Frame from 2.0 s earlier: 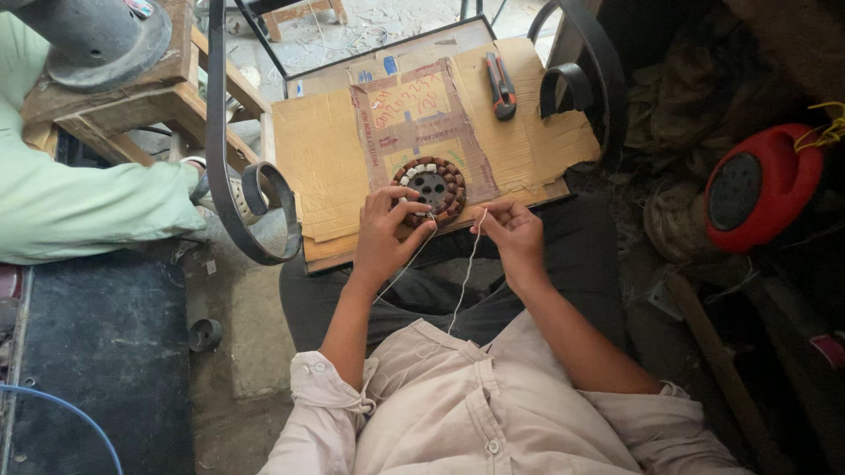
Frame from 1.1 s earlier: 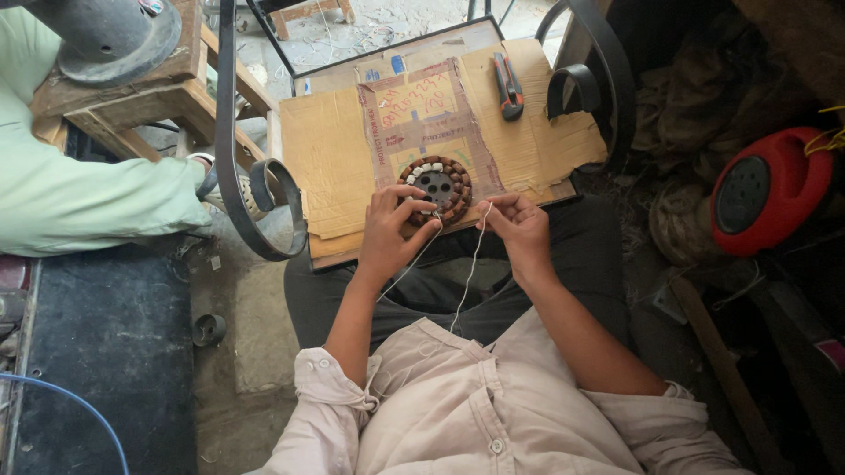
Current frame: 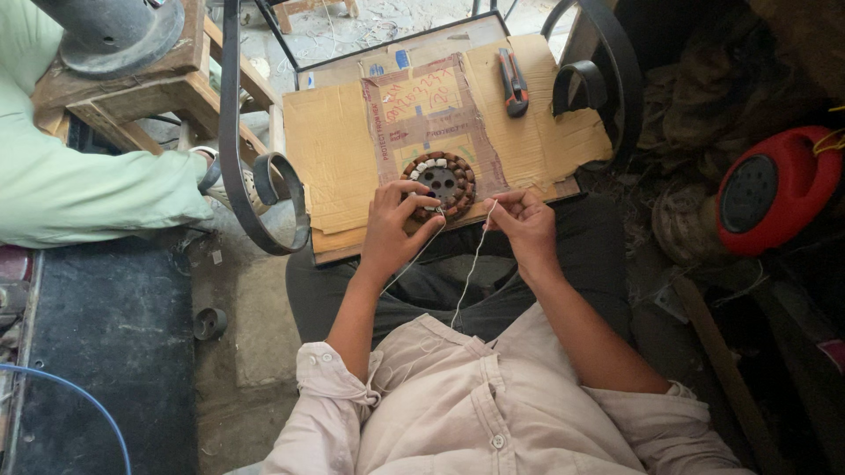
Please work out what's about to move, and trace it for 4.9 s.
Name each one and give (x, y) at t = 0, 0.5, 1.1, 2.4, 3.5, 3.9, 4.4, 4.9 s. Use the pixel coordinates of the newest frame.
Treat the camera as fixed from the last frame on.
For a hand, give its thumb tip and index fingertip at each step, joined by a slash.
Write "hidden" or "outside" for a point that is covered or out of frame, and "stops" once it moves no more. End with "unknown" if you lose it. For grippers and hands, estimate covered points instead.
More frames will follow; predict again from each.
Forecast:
long white thread: (471, 270) (473, 269) (472, 270) (450, 274) (451, 267) (436, 265) (473, 278) (514, 257)
left hand: (443, 223)/(434, 206) (442, 222)/(434, 205) (442, 223)/(434, 205) (441, 224)/(434, 205) (444, 223)/(426, 213) (444, 223)/(424, 213) (479, 307)/(483, 306) (460, 330)/(465, 318)
right hand: (489, 203)/(493, 201) (487, 205)/(494, 201) (489, 205)/(494, 203) (455, 233)/(458, 225) (439, 193)/(450, 193) (506, 199)/(499, 201) (598, 344)/(587, 333) (569, 271)/(556, 287)

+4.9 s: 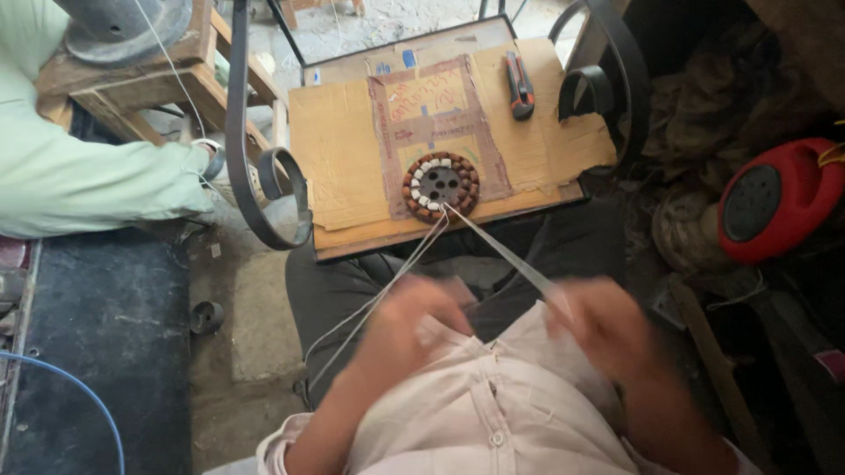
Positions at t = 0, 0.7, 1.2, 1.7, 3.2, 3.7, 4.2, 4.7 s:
long white thread: (508, 257) (491, 275) (490, 294) (513, 286) (481, 295) stops
left hand: (454, 329)/(459, 316) (506, 357)/(529, 354) (443, 232)/(468, 240) (557, 391)/(557, 380) (438, 201)/(432, 197) stops
right hand: (562, 272)/(549, 288) (500, 243)/(474, 263) outside (486, 236)/(477, 252) (479, 203)/(471, 193) (468, 216)/(471, 206) (468, 214)/(467, 208) (460, 213)/(466, 208)

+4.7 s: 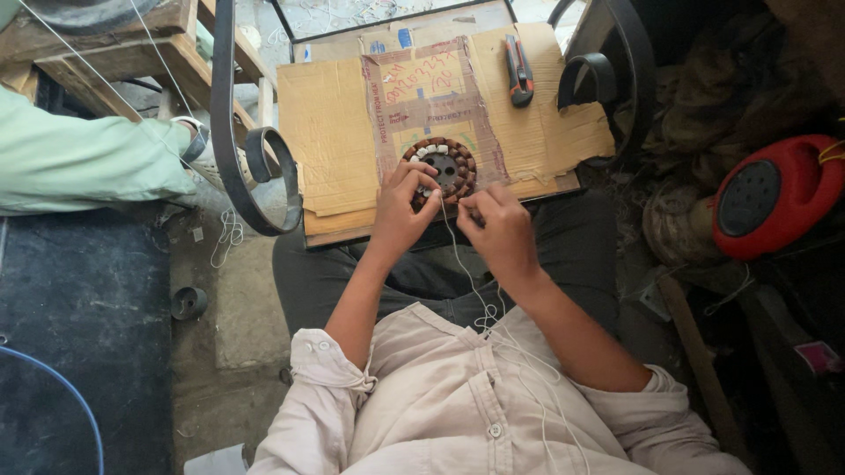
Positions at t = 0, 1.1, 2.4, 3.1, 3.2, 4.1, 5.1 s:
long white thread: (478, 293) (478, 284) (501, 274) (513, 260) (503, 270) (495, 266) (481, 277)
left hand: (437, 194)/(432, 190) (442, 198)/(424, 162) (443, 200)/(447, 186) (503, 352)/(504, 321) (462, 245)/(449, 226) (529, 396)/(550, 391) (497, 322)/(506, 324)
right hand: (463, 208)/(469, 203) (449, 212)/(464, 178) (587, 240)/(612, 281) (527, 261)/(521, 271) (542, 318)/(538, 319) (502, 259)/(494, 268) (474, 256)/(466, 261)

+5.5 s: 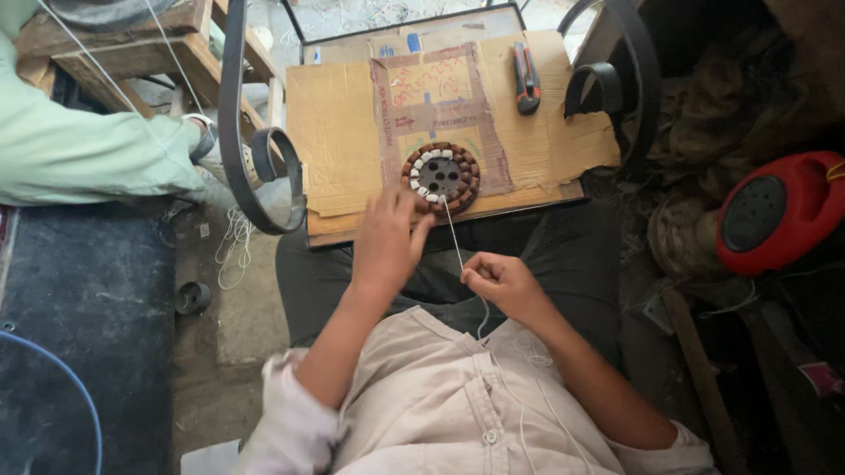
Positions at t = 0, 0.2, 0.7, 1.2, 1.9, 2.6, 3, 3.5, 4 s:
long white thread: (465, 274) (468, 272) (486, 265) (471, 270) (447, 273) (468, 289) stops
left hand: (430, 222)/(418, 210) (443, 205)/(438, 194) (446, 206)/(435, 199) (437, 200)/(433, 193) (439, 203)/(436, 195) (445, 216)/(438, 196) stops
right hand: (468, 277)/(463, 282) (469, 273)/(469, 279) (493, 261)/(487, 271) (476, 271)/(470, 279) (453, 284)/(453, 286) (488, 260)/(496, 232) (471, 264)/(467, 262) (472, 262)/(468, 262) (496, 218)/(491, 219)

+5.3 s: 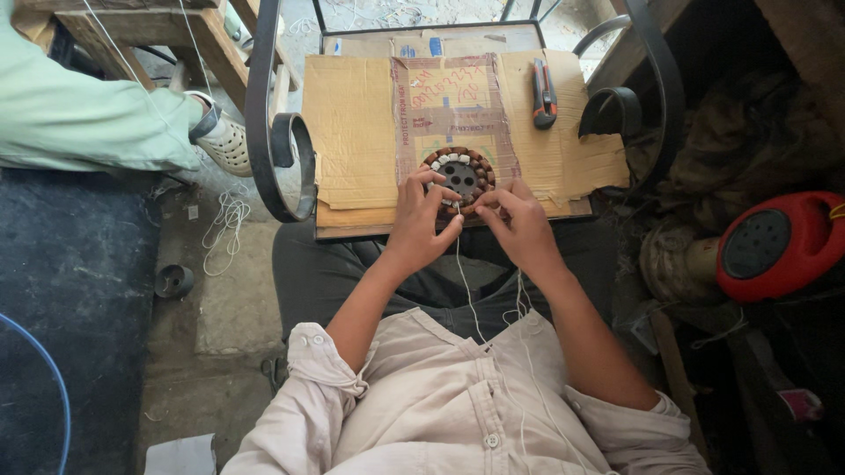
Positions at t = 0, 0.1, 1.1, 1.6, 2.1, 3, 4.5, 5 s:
long white thread: (467, 293) (468, 293) (469, 292) (486, 288) (491, 286) (520, 291) (503, 289) (495, 270)
left hand: (459, 219)/(452, 198) (458, 219)/(452, 198) (458, 218)/(447, 180) (460, 217)/(448, 178) (461, 218)/(443, 175) (469, 231)/(467, 206) (505, 346)/(517, 343) (498, 297)/(508, 300)
right hand: (479, 209)/(479, 202) (478, 211)/(478, 203) (468, 232)/(472, 216) (469, 218)/(480, 194) (467, 190)/(472, 172) (673, 311)/(659, 311) (500, 271)/(492, 275) (519, 262)/(504, 284)

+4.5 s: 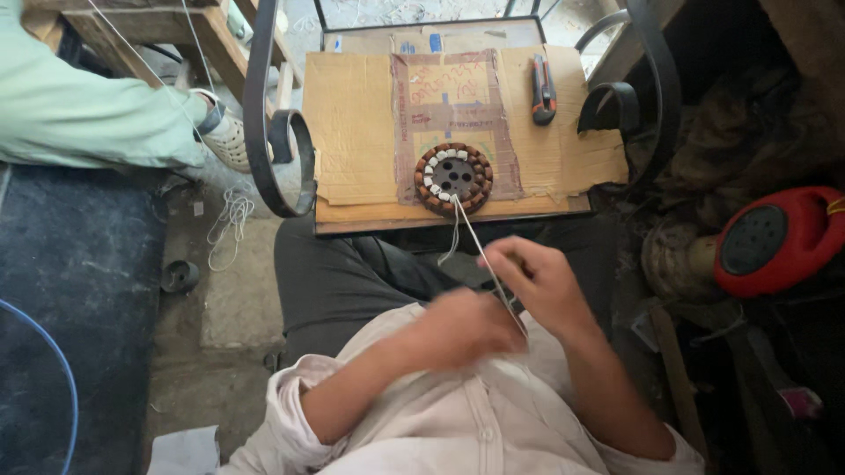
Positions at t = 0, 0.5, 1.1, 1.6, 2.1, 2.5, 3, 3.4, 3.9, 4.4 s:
long white thread: (499, 285) (490, 266) (477, 293) (442, 297) (433, 309) (428, 309) (427, 308) (427, 307) (428, 308) (457, 300)
left hand: (502, 343)/(514, 340) (493, 293)/(504, 296) (460, 234)/(473, 259) (439, 272)/(432, 277) (425, 270)/(418, 276) stops
right hand: (496, 268)/(488, 272) (514, 259)/(500, 281) outside/(566, 472) (539, 264)/(523, 248) (480, 206)/(483, 200) (473, 208)/(473, 205) (476, 200)/(480, 194) (471, 202)/(471, 195) (465, 206)/(467, 198) (467, 214)/(462, 198)

